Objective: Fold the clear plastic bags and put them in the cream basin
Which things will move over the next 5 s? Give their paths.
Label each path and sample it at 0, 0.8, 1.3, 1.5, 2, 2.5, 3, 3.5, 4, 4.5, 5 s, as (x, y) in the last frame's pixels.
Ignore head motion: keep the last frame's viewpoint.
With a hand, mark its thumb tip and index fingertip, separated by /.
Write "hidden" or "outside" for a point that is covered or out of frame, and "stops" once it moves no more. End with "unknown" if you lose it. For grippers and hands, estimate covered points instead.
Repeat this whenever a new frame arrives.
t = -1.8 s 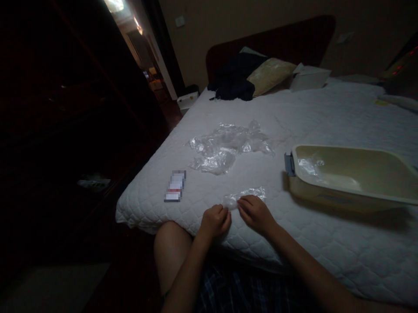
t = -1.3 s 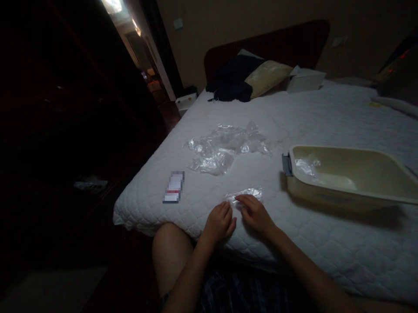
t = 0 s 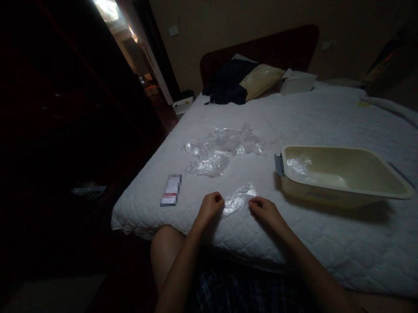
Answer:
clear plastic bag: (238, 199) (236, 206) (236, 206) (235, 205) (234, 206) (236, 203) (233, 192) (231, 189) (228, 190) (228, 189) (231, 189)
left hand: (222, 201)/(224, 202) (224, 208)/(228, 203) (227, 208)/(230, 205) (227, 208)/(230, 205) (226, 206)/(229, 204) (228, 206)/(230, 204) (230, 200)/(229, 205) (229, 198)/(227, 198) (227, 199)/(227, 193) (225, 205)/(230, 193) (228, 198)/(232, 193)
right hand: (250, 202)/(248, 205) (247, 209)/(238, 204) (249, 209)/(239, 204) (249, 209)/(239, 204) (247, 210)/(239, 199) (245, 208)/(238, 202) (244, 199)/(242, 200) (242, 197)/(241, 193) (239, 197)/(233, 191) (241, 196)/(236, 189) (245, 194)/(241, 189)

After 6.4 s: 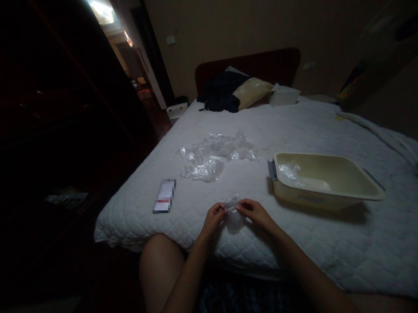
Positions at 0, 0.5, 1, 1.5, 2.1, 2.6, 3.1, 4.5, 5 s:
clear plastic bag: (233, 215) (239, 214) (297, 166) (294, 169) (287, 173) (286, 174) (284, 176) (288, 173) (288, 173)
right hand: (236, 208)/(236, 208) (241, 208)/(243, 209) (301, 167)/(302, 169) (296, 165)/(300, 167) (291, 170)/(298, 168) unknown

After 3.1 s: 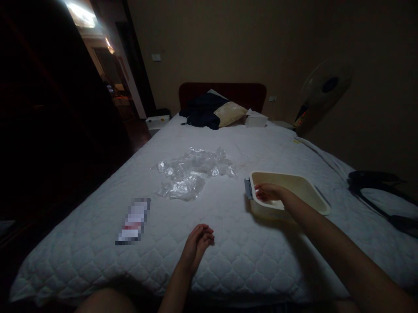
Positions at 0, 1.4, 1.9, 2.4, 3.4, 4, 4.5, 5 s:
clear plastic bag: hidden (196, 182) (201, 187) (211, 194) (211, 210) (209, 218) (218, 210) (211, 209)
left hand: (205, 227)/(207, 227) (203, 227)/(207, 228) (203, 225)/(208, 226) (206, 224)/(208, 225) (199, 207)/(202, 205) (190, 207)/(199, 211) (204, 210)/(206, 210) (196, 208)/(198, 209)
right hand: (257, 183)/(257, 188) (201, 193)/(199, 193) (206, 192)/(205, 191) (218, 197)/(215, 196) (221, 210)/(221, 209) (219, 206)/(217, 207) (222, 207)/(221, 204) (226, 203)/(225, 200)

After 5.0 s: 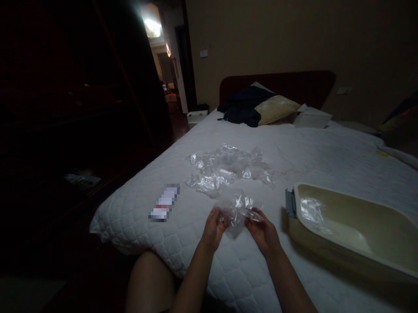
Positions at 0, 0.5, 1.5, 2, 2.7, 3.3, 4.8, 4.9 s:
clear plastic bag: (236, 214) (234, 216) (236, 231) (234, 260) (244, 253) (246, 243) (242, 238) (242, 238)
left hand: (221, 209)/(222, 210) (229, 215)/(223, 212) (216, 208)/(215, 209) (224, 215)/(223, 216) (231, 220)/(225, 210) (224, 213)/(217, 206) (225, 216)/(222, 216) (224, 216)/(224, 219)
right hand: (256, 213)/(255, 209) (260, 210)/(256, 211) (261, 214)/(260, 228) (260, 211)/(252, 216) (248, 213)/(248, 214) (255, 208)/(254, 208) (265, 213)/(264, 213) (266, 213)/(265, 213)

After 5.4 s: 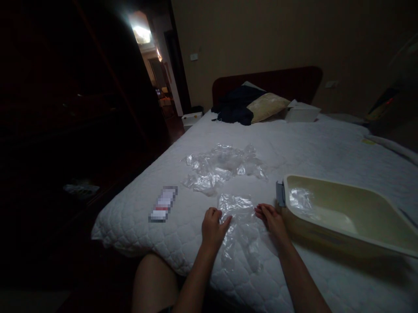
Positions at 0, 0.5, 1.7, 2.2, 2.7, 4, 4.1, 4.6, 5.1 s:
clear plastic bag: (239, 232) (241, 231) (242, 219) (245, 223) (250, 231) (253, 235) (250, 233) (246, 233) (242, 233)
left hand: (229, 217)/(225, 217) (224, 217)/(223, 213) (249, 219)/(252, 223) (244, 219)/(245, 224) (247, 222)/(248, 227) (233, 214)/(231, 214) (225, 214)/(223, 214) (227, 213)/(225, 212) (224, 210)/(221, 210)
right hand: (262, 207)/(261, 206) (265, 212)/(263, 210) (267, 211)/(263, 210) (264, 218)/(263, 220) (263, 245)/(268, 245) (271, 219)/(268, 216) (270, 217)/(267, 214) (261, 215)/(264, 214) (261, 210)/(258, 213)

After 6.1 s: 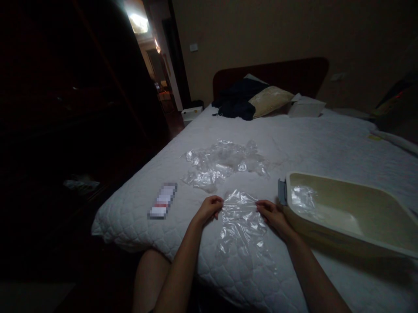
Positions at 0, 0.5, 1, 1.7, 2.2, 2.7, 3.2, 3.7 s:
clear plastic bag: (242, 230) (243, 234) (243, 239) (243, 238) (244, 238) (243, 239) (244, 240) (232, 234)
left hand: (224, 204)/(224, 203) (222, 206)/(222, 205) (223, 207)/(222, 206) (220, 208)/(223, 205) (218, 202)/(222, 203) (218, 207)/(223, 211) (224, 212)/(222, 212) (214, 206)/(212, 206)
right hand: (258, 207)/(258, 204) (258, 208)/(258, 205) (258, 208)/(259, 206) (260, 208)/(259, 207) (262, 202)/(260, 200) (261, 208)/(258, 210) (261, 212)/(261, 213) (248, 208)/(250, 207)

